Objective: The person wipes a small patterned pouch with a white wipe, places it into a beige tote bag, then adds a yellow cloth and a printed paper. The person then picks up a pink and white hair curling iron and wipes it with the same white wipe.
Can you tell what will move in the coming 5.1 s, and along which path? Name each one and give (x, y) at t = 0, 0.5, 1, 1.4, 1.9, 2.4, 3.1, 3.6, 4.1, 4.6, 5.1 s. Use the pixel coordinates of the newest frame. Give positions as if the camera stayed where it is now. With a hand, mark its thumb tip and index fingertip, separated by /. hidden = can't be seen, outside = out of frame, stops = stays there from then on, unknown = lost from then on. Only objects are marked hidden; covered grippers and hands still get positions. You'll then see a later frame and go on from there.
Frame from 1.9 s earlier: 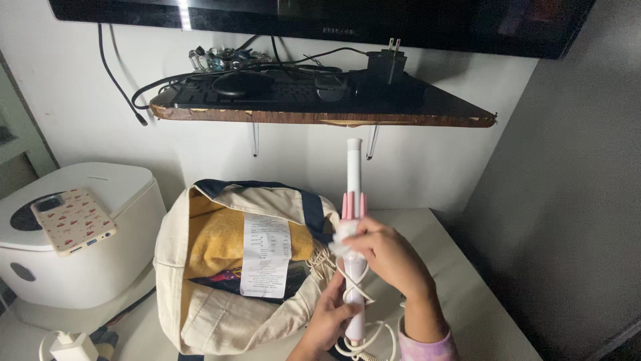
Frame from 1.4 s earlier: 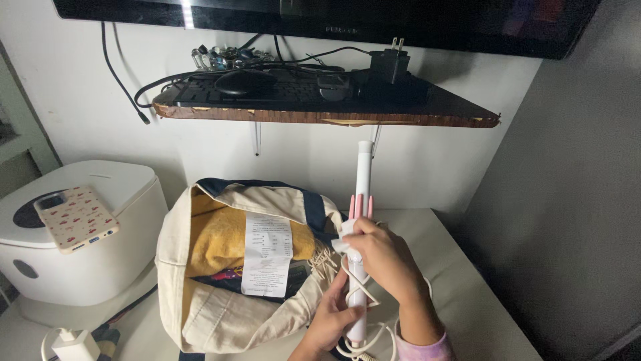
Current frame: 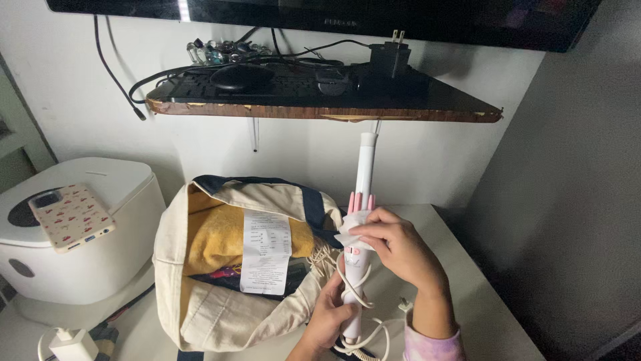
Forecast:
white wipe: (353, 229) (371, 203) (364, 226) (374, 197) (370, 211) (372, 213) (372, 207) (375, 203) (368, 244) (361, 226) (358, 216)
left hand: (355, 311)/(349, 257) (356, 312)/(352, 259) (354, 309)/(350, 258) (350, 307)/(354, 260) (327, 281)/(353, 259) (328, 283)/(353, 262) (327, 283)/(358, 267) (327, 283)/(359, 269) (325, 281)/(357, 269) stops
right hand: (362, 240)/(352, 229) (380, 204)/(376, 183) (375, 233)/(365, 221) (381, 205)/(380, 191) (374, 216)/(373, 205) (377, 220)/(379, 213) (380, 215)/(379, 204) (383, 212)/(385, 194) (375, 250)/(372, 241) (365, 237)/(365, 228) (363, 229)/(360, 216)

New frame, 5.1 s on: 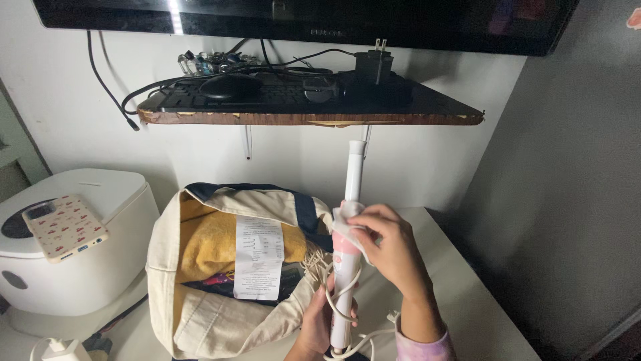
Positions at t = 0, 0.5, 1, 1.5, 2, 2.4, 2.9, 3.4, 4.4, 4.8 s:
white wipe: (349, 221) (361, 223) (330, 263) (325, 232) (325, 222) (318, 268) (330, 245) (333, 233) (342, 227) (337, 267)
right hand: (353, 233)/(351, 221) (363, 230)/(374, 210) (341, 268)/(340, 263) (333, 246)/(333, 229) (333, 238)/(331, 228) (332, 269)/(326, 265) (340, 255)/(335, 247) (345, 244)/(342, 236) (353, 237)/(350, 226) (349, 270)/(343, 262)

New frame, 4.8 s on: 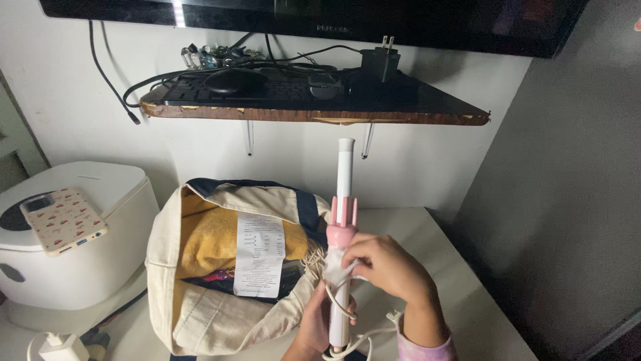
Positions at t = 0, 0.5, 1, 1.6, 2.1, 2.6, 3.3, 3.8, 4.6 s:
white wipe: (339, 266) (346, 224) (336, 248) (357, 211) (348, 232) (346, 229) (343, 242) (337, 229) (355, 218)
right hand: (350, 269)/(345, 260) (358, 235)/(355, 224) (350, 253)/(345, 245) (366, 220)/(363, 209) (359, 241)/(356, 233) (361, 238)/(354, 228) (359, 247)/(352, 238) (354, 237)/(347, 229) (368, 229)/(363, 219)

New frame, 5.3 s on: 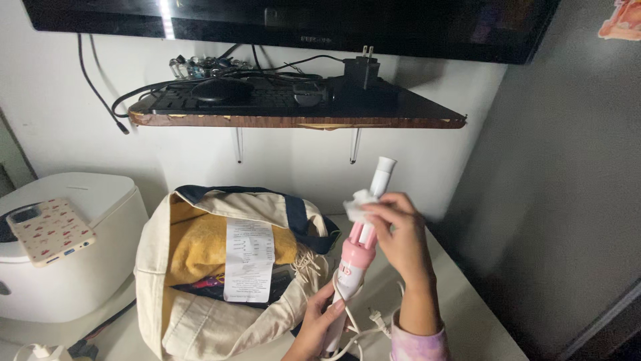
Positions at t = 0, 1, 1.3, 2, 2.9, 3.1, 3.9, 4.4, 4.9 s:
pink and white curling iron: (358, 257) (372, 266) (369, 265) (368, 267) (354, 256) (352, 255) stops
white wipe: (360, 207) (414, 182) (415, 176) (406, 178) (357, 192) (356, 194) (350, 196) (345, 232) (325, 228)
left hand: (342, 304)/(347, 278) (358, 314)/(355, 284) (356, 311)/(352, 283) (348, 309)/(356, 287) (334, 297)/(349, 286) (333, 296)/(349, 285) (323, 293)/(345, 288) stops
right hand: (370, 217)/(366, 207) (406, 193)/(412, 181) (412, 184)/(418, 175) (424, 181)/(391, 177) (372, 198)/(358, 197) (371, 201)/(356, 199) (363, 200)/(355, 193) (360, 198)/(350, 213) (366, 197)/(344, 206)

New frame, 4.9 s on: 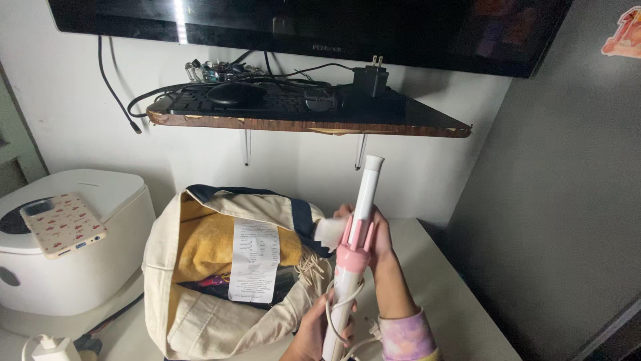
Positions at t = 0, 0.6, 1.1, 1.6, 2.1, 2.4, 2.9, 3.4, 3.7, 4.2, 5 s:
pink and white curling iron: (352, 261) (352, 263) (346, 257) (339, 253) (337, 250) (329, 246) (331, 249) (340, 251) stops
white wipe: (330, 232) (349, 236) (338, 214) (346, 211) (354, 207) (339, 228) (337, 228) (339, 218) (342, 224) (340, 229) (335, 226)
left hand: (321, 296)/(347, 291) (321, 297)/(349, 293) (318, 294)/(344, 292) (316, 287)/(343, 296) (314, 283)/(341, 293) (309, 281)/(336, 292) (314, 283)/(338, 294) (322, 288)/(340, 295) (327, 291)/(343, 291) stops
right hand: (370, 202)/(349, 211) (357, 209)/(352, 234) (367, 204)/(351, 205) (357, 214)/(346, 218) (353, 216)/(352, 208) (344, 236)/(339, 225) (344, 237)/(339, 225) (344, 232)/(334, 217) (346, 232)/(337, 215) (341, 240)/(336, 229) (341, 240)/(331, 232)

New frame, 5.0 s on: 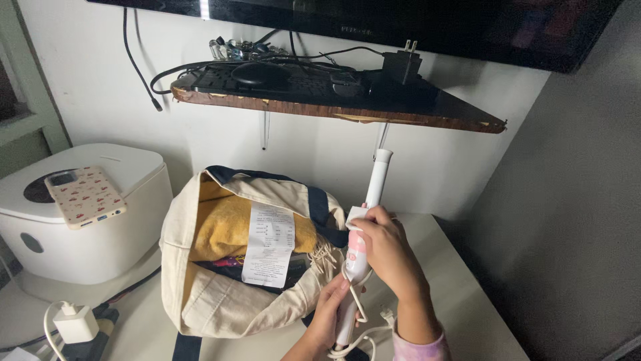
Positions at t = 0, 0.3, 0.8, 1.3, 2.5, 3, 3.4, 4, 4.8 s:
white wipe: (357, 217) (366, 201) (363, 209) (348, 229) (352, 222) (361, 221) (368, 211) (359, 216) (361, 209)
left hand: (344, 282)/(359, 276) (346, 284)/(361, 276) (349, 285)/(361, 274) (354, 290)/(364, 275) (340, 281)/(353, 271) (338, 281)/(355, 279) (338, 280)/(357, 280) (328, 276)/(351, 278) (328, 275)/(354, 282)
right hand: (362, 232)/(352, 223) (365, 215)/(362, 202) (360, 220)/(359, 212) (343, 234)/(349, 232) (364, 239)/(349, 226) (373, 235)/(353, 220) (380, 224)/(365, 208) (370, 232)/(354, 217) (370, 223)/(357, 205)

